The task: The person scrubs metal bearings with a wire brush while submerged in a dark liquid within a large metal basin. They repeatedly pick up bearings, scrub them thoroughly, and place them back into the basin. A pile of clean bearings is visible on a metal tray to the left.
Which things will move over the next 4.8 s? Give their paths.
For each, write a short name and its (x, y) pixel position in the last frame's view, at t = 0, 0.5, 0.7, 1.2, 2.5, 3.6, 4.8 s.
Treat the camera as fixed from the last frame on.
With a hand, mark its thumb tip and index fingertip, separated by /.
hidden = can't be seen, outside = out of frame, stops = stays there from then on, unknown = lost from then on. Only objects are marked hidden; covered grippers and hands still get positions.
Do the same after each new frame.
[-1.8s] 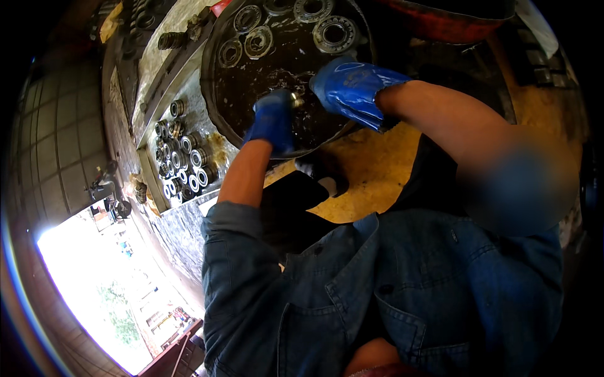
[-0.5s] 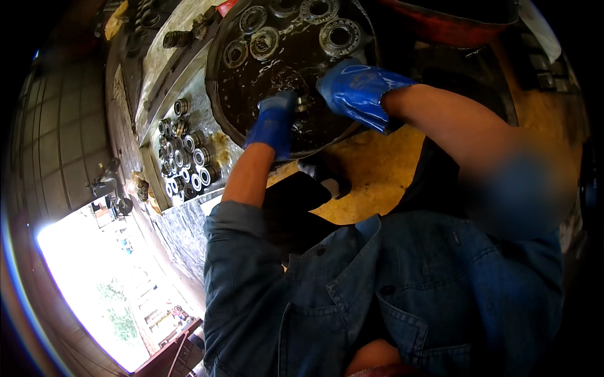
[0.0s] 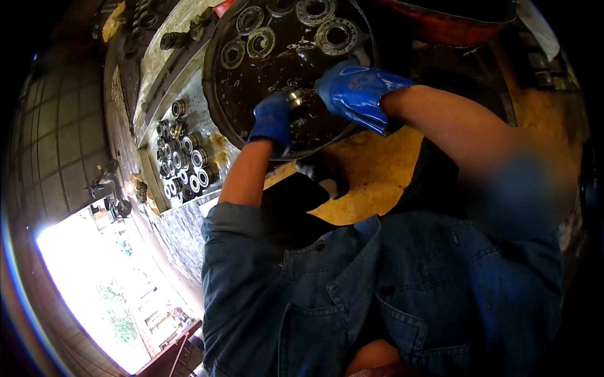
right hand: (337, 100)/(329, 95) (339, 100)/(332, 95) (338, 99)/(333, 95) (336, 102)/(340, 98) (354, 106)/(353, 105) (334, 104)/(337, 103) (335, 108)/(339, 109)

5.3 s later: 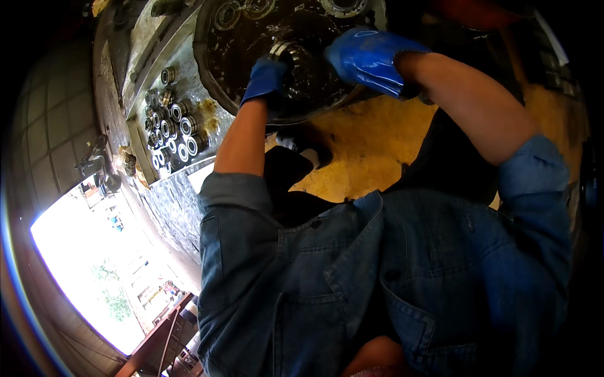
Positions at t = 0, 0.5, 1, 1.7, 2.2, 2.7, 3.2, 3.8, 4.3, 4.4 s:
large steel roller bearing: (285, 57) (284, 56) (292, 51) (297, 39) (294, 27) (291, 40) (290, 42) (296, 42) (291, 50) (288, 51)
left hand: (282, 66)/(278, 64) (277, 74)/(289, 74) (272, 77)/(284, 73) (280, 48)/(290, 46) (254, 46)/(273, 44) (247, 38)/(273, 30) (246, 40)/(276, 26) (265, 41)/(284, 24) (258, 47)/(282, 37) (256, 47)/(281, 35)
right hand: (345, 72)/(346, 66) (294, 26)/(305, 13) (292, 24)/(300, 18) (302, 17)/(303, 11) (294, 2)/outside (292, 11)/(308, 16) (283, 12)/(314, 17) (276, 15)/(300, 21) (285, 18)/(281, 23) (280, 21)/(277, 24)

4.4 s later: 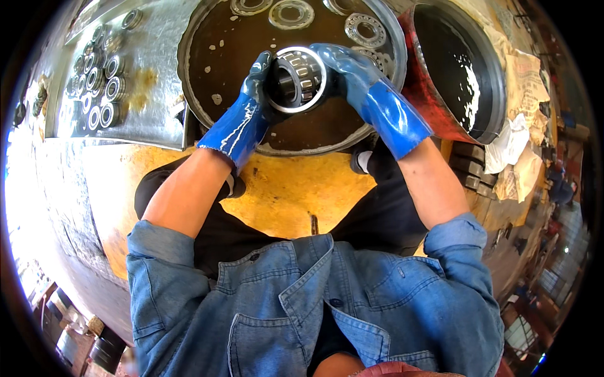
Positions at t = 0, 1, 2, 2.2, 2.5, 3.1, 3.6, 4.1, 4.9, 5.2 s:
large steel roller bearing: (297, 79) (291, 81) (292, 69) (293, 72) (301, 71) (301, 79) (304, 80) (308, 72) (302, 77) (282, 72)
left hand: (266, 53)/(293, 58) (265, 53)/(296, 53) (266, 45)/(279, 39) (258, 42)/(272, 33) (270, 37)/(288, 38) (275, 51)/(294, 55) (282, 52)/(294, 63) (274, 48)/(290, 56) (287, 66)/(294, 63) (263, 82)/(272, 72)
right hand: (330, 55)/(313, 50) (304, 97)/(301, 44) (325, 57)/(309, 44) (315, 61)/(306, 42) (332, 62)/(317, 42) (318, 66)/(312, 42) (320, 61)/(320, 46) (328, 54)/(322, 56) (333, 42)/(310, 53) (318, 49)/(302, 49)

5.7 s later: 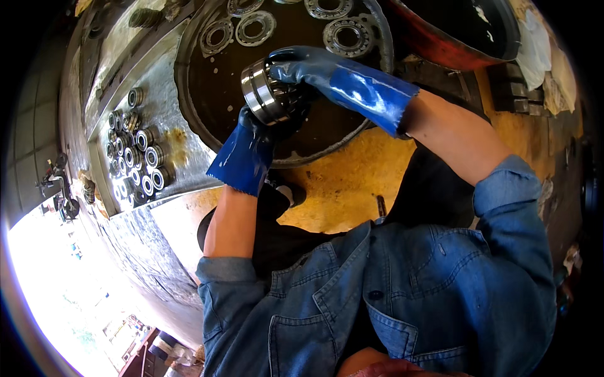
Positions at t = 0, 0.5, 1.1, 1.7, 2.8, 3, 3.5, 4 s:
large steel roller bearing: (270, 91) (270, 92) (269, 82) (271, 88) (282, 95) (273, 98) (282, 92) (281, 89)
left hand: (259, 110)/(269, 94) (263, 113)/(264, 96) (264, 84)/(261, 77) (234, 82)/(256, 72) (260, 96)/(278, 96) (260, 97)/(277, 100) (246, 88)/(275, 75) (247, 91)/(275, 83)
right hand: (280, 75)/(265, 63) (271, 82)/(264, 62) (276, 84)/(271, 70) (281, 71)/(287, 72) (285, 66)/(292, 70) (285, 105)/(290, 85) (308, 105)/(310, 83) (301, 104)/(301, 80)

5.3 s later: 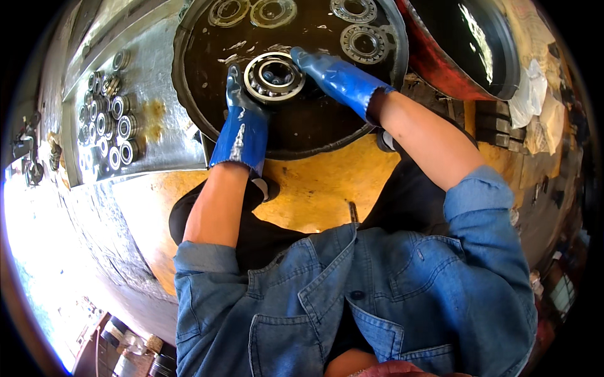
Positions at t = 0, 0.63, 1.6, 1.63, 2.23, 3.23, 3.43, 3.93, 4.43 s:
large steel roller bearing: (274, 77) (279, 74) (272, 76) (269, 76) (286, 86) (282, 79) stops
left hand: (266, 106)/(267, 105) (253, 69)/(270, 73) (237, 56)/(265, 55) (235, 57)/(263, 55) (262, 67)/(298, 79) (252, 78)/(284, 89) (260, 78)/(282, 96) (267, 77)/(288, 90) (270, 87)/(267, 100)
right hand: (297, 63)/(305, 59) (285, 51)/(292, 51) (268, 89)/(286, 51) (270, 92)/(286, 52) (294, 102)/(303, 85) (310, 92)/(313, 77) (297, 91)/(306, 70) (291, 90)/(302, 70) (319, 93)/(315, 81)

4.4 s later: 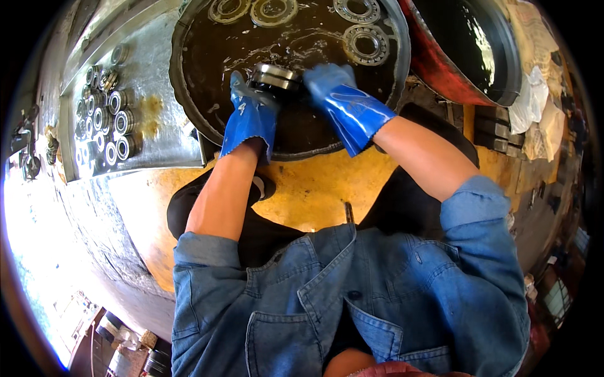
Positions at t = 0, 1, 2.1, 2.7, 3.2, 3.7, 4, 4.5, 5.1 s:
large steel roller bearing: (277, 80) (278, 76) (274, 71) (285, 75) (279, 69) (285, 69) (276, 68) (280, 74) (272, 53)
left hand: (268, 87)/(265, 99) (262, 74)/(272, 96) (248, 65)/(281, 65) (251, 58)/(278, 82) (246, 61)/(272, 61) (244, 57)/(263, 56) (245, 56)/(264, 56) (254, 56)/(268, 56) (245, 76)/(251, 78)
right hand: (317, 94)/(314, 81) (299, 86)/(303, 68) (286, 82)/(302, 66) (307, 90)/(314, 76) (296, 79)/(309, 62) (286, 78)/(301, 62) (286, 75)/(302, 61) (294, 81)/(300, 63) (306, 42)/(314, 53)

